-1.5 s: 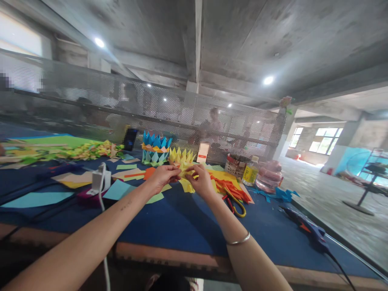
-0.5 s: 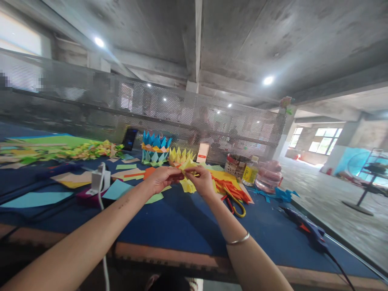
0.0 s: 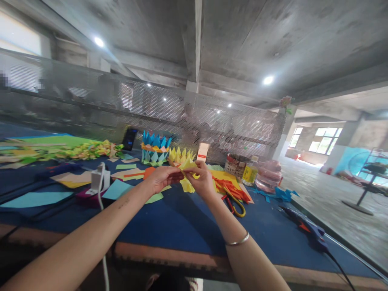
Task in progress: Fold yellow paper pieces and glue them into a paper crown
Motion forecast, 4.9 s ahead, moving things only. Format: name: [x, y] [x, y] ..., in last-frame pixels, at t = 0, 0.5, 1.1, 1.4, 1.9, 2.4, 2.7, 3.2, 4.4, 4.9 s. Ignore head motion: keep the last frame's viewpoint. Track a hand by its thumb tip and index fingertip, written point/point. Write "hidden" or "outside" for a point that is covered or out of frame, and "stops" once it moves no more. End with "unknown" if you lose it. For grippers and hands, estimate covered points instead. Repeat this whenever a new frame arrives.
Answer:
right hand: [186, 172]/[183, 171] [186, 172]/[183, 172] [189, 174]/[180, 172] [187, 167]/[195, 162] [185, 172]/[194, 163] [183, 172]/[190, 166] [194, 162]/[193, 166] [192, 163]/[191, 169] [188, 169]/[188, 167] [191, 166]/[190, 170]

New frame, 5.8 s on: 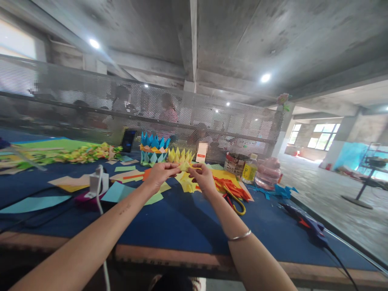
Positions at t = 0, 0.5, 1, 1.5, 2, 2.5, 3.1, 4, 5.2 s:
right hand: [188, 168]/[192, 168] [186, 171]/[190, 172] [185, 171]/[190, 173] [187, 171]/[191, 166] [186, 172]/[190, 167] [183, 177]/[186, 167] [183, 178]/[188, 167] [186, 177]/[188, 165] [189, 176]/[190, 167]

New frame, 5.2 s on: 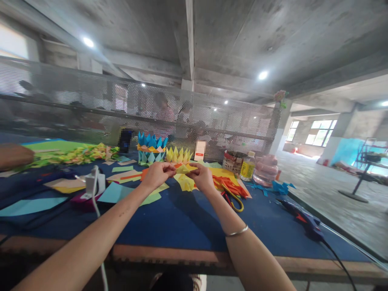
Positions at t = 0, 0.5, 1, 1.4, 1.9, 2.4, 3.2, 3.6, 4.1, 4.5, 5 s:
right hand: [186, 174]/[188, 165] [181, 175]/[183, 166] [184, 173]/[186, 169] [184, 173]/[186, 170] [185, 174]/[183, 172] [186, 173]/[180, 173] [180, 171]/[182, 176] [183, 174]/[184, 178] [184, 173]/[184, 177] [183, 174]/[183, 178] [178, 176]/[186, 180]

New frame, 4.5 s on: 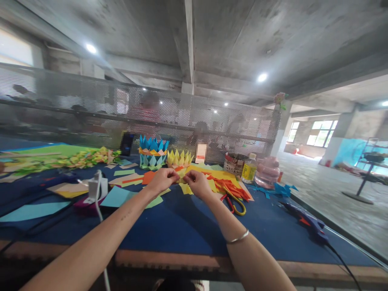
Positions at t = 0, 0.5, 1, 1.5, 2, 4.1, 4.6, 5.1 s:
folded yellow paper piece: [182, 174] [182, 174] [183, 173] [184, 173] [183, 172] [188, 186] hidden hidden
pale yellow paper sheet: [165, 191] [165, 191] [165, 191] [165, 191] [165, 191] [159, 190] [177, 173] [180, 173]
left hand: [181, 177]/[177, 180] [181, 178]/[179, 182] [180, 173]/[178, 177] [180, 175]/[177, 177] [175, 171]/[174, 175] [158, 190]/[156, 184] [177, 175]/[178, 170] [179, 179]/[181, 174]
right hand: [185, 178]/[185, 181] [180, 180]/[188, 184] [185, 176]/[188, 180] [192, 176]/[189, 176] [192, 175]/[192, 178] [196, 179]/[192, 176] [187, 172]/[187, 176] [184, 179]/[183, 176]

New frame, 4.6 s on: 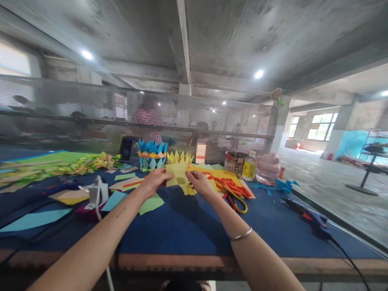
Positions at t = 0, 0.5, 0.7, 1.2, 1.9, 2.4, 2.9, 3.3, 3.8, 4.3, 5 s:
left hand: [177, 176]/[178, 171] [179, 180]/[181, 175] [179, 175]/[182, 174] [184, 176]/[182, 174] [185, 177]/[181, 175] [184, 176]/[181, 175] [184, 176]/[181, 176] [184, 176]/[181, 176] [185, 178]/[183, 175] [183, 177]/[181, 173] [182, 178]/[177, 174]
right hand: [187, 172]/[187, 177] [183, 180]/[183, 177] [186, 175]/[190, 180] [186, 176]/[189, 173] [187, 174]/[188, 181] [186, 175]/[188, 182] [186, 174]/[188, 182] [186, 174]/[190, 182] [186, 174]/[191, 183] [181, 178]/[185, 182] [185, 177]/[187, 181]

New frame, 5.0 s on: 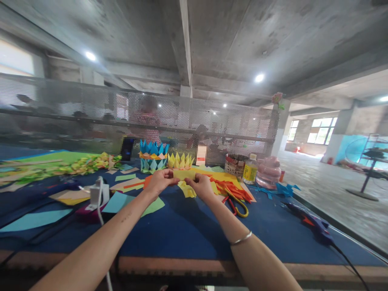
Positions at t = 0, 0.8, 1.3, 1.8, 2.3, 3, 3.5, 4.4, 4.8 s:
pale yellow paper sheet: [184, 175] [184, 175] [181, 176] [181, 177] [179, 176] [182, 175] [186, 174] [191, 179] [191, 177]
right hand: [186, 179]/[187, 183] [187, 179]/[188, 183] [182, 181]/[185, 186] [183, 182]/[190, 187] [186, 181]/[189, 184] [188, 178]/[192, 183] [184, 179]/[187, 176] [194, 184]/[196, 178] [195, 183]/[197, 179]

